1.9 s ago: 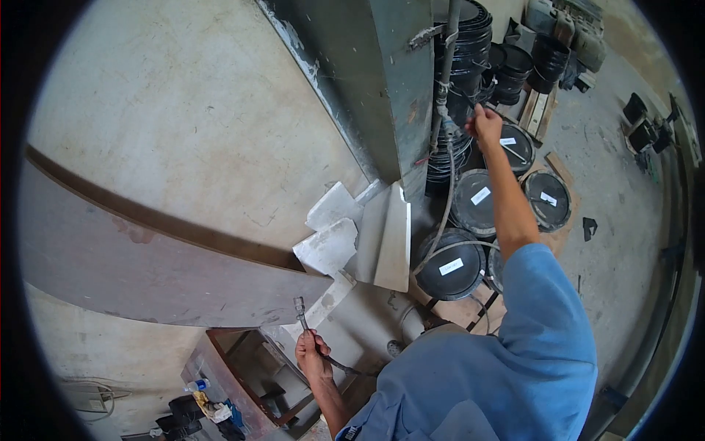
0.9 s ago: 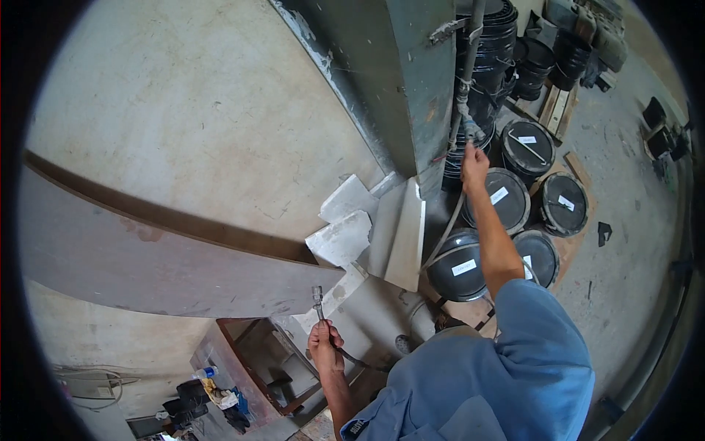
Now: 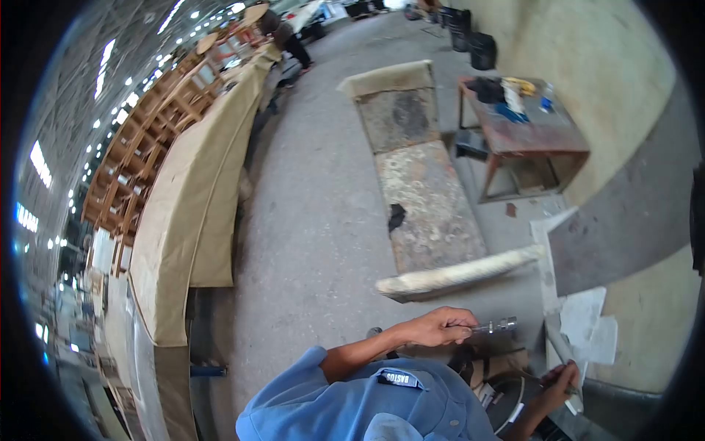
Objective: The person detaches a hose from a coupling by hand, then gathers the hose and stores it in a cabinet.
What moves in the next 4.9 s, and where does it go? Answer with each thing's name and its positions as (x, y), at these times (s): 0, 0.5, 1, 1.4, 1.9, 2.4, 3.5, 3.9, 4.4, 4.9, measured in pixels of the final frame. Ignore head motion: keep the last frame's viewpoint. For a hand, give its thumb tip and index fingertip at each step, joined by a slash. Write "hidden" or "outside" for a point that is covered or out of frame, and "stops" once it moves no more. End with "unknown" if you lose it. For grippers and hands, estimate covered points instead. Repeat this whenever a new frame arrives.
grey air hose with metal couplings: (485, 369) (249, 291) (181, 243) (185, 184) (229, 135) (291, 111) (307, 60) (309, 49) (316, 22) (334, 6)
left hand: (464, 338)/(472, 335) (215, 242)/(223, 239) (180, 225)/(185, 224) (162, 189)/(166, 189) (209, 138)/(211, 141) (252, 95)/(253, 97) (307, 51)/(307, 52) (305, 56)/(304, 57) (308, 30)/(309, 31) (335, 9)/(336, 9)
right hand: (573, 365)/(570, 361) (534, 367)/(556, 348) (307, 228)/(322, 214) (220, 163)/(227, 160) (290, 108)/(293, 111) (314, 158)/(312, 164) (329, 73)/(331, 74) (345, 35)/(346, 35) (326, 9)/(324, 8) (326, 5)/(325, 4)

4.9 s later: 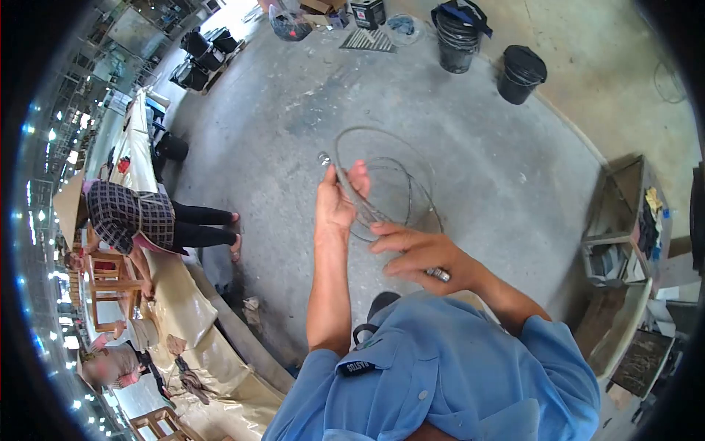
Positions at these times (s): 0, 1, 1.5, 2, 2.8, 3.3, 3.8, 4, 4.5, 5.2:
grey air hose with metal couplings: (380, 193) (253, 73) (211, 27) (190, 29) (210, 4) outside outside outside outside outside
left hand: (327, 168)/(342, 171) (155, 33)/(155, 36) outside (139, 2)/(134, 6) (188, 7)/(188, 9) outside outside outside outside outside
right hand: (407, 268)/(395, 267) (425, 137)/(428, 143) (283, 49)/(290, 48) (228, 54)/(238, 49) (218, 4)/(220, 4) outside outside outside outside outside

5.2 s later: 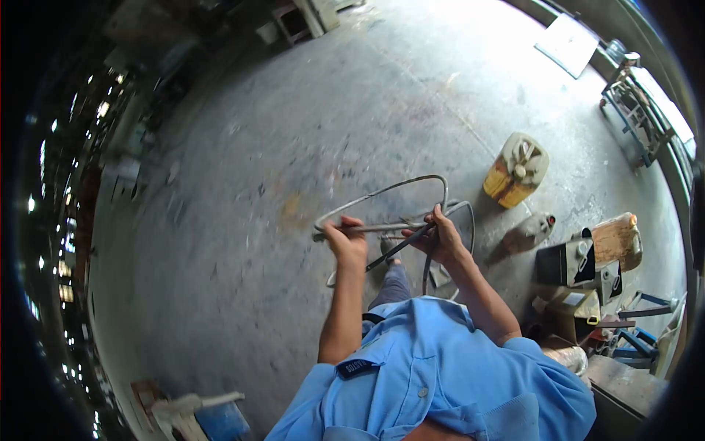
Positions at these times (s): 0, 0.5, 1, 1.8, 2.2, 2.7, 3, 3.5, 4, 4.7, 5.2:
grey air hose with metal couplings: (402, 226) (436, 43) outside outside outside outside outside outside outside outside outside
left hand: (332, 222)/(341, 222) (406, 65)/(417, 75) outside unknown
right hand: (439, 205)/(430, 218) (440, 28)/(444, 32) outside unknown

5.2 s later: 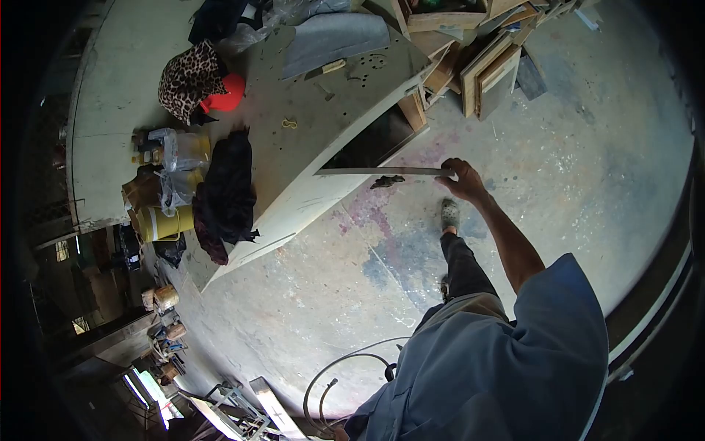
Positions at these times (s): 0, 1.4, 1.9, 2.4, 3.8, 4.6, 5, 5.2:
grey air hose with metal couplings: (347, 384) (418, 301) (420, 258) (413, 251) (409, 244) (409, 248) (397, 271) (399, 284)
plywood cabinet door with pale painted front: (386, 173) (351, 225) stops
left hand: (341, 405)/(340, 407) (416, 317)/(411, 315) (412, 272)/(410, 273) (405, 263)/(402, 264) (397, 260)/(393, 261) stops
right hand: (438, 179)/(443, 166) (470, 136)/(470, 119) (404, 107)/(422, 81) (399, 107)/(415, 79) (395, 108)/(411, 79) (408, 112)/(417, 92) (320, 136)/(313, 134) (247, 205)/(240, 204)

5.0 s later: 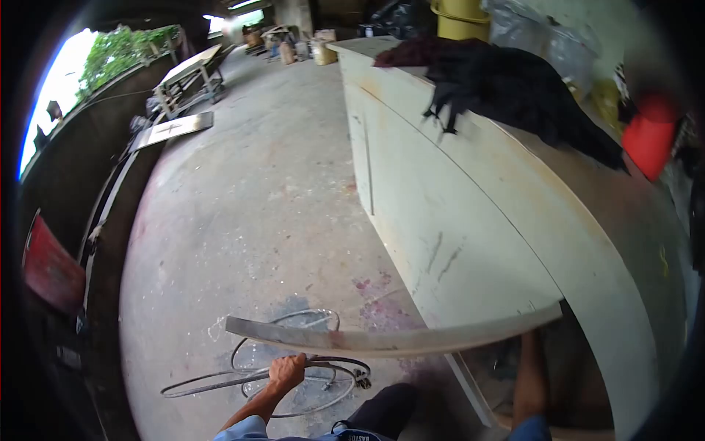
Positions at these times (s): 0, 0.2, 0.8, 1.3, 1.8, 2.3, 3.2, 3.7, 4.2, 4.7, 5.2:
grey air hose with metal couplings: (286, 369) (265, 366) (268, 362) (275, 325) (326, 369) (302, 397) (316, 394) (329, 385) (323, 389) (297, 420) (378, 439)
coil of dark blue-black hose: hidden hidden hidden hidden hidden (567, 380) (561, 389) (559, 361) (563, 323) stops
left hand: (299, 365)/(300, 363) (306, 367)/(304, 358) (326, 360)/(324, 353) (324, 355)/(323, 349) (309, 359)/(310, 353) (290, 380)/(291, 375) (292, 386)/(293, 377) (298, 387)/(296, 379) (292, 393)/(290, 385) (248, 422)/(241, 413) outside
right hand: (513, 282)/(518, 272) (448, 150)/(450, 140) (358, 44)/(362, 38) (420, 64)/(425, 57) (579, 305)/(589, 301) (546, 425)/(547, 427) (541, 436)/(541, 437) (558, 416)/(565, 420) (548, 362)/(568, 357) (445, 437)/(457, 427) (429, 440)/(457, 418)

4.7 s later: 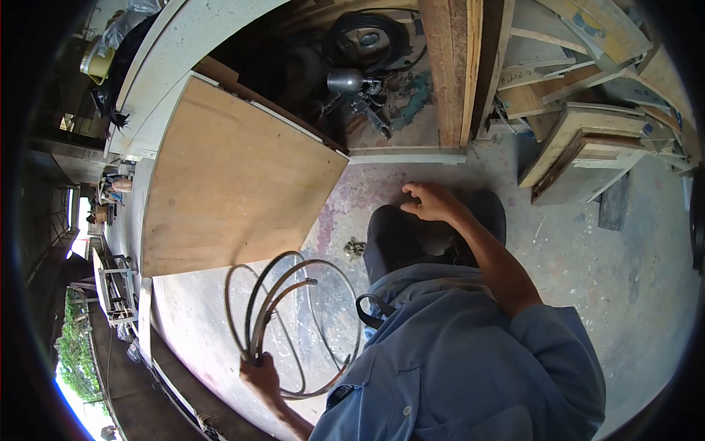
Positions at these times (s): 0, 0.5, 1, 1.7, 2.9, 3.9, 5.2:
grey air hose with metal couplings: (292, 320) (220, 273) (311, 279) (285, 259) (324, 172) (321, 102) (374, 89)
plywood cabinet door with pale painted front: (237, 182) (237, 182) (237, 182) (237, 182) (237, 182) (237, 182) (283, 210)
left hand: (263, 355)/(256, 354) (180, 399)/(171, 390) (290, 269)/(275, 259) (351, 331)/(340, 318) (270, 149)/(271, 150) (254, 35)/(253, 37) (259, 321)/(230, 308)
right hand: (406, 205)/(408, 188) (373, 221)/(374, 182) (438, 197)/(450, 171) (341, 298)/(336, 292) (418, 113)/(430, 75) (382, 86)/(389, 72) (539, 224)/(538, 218)

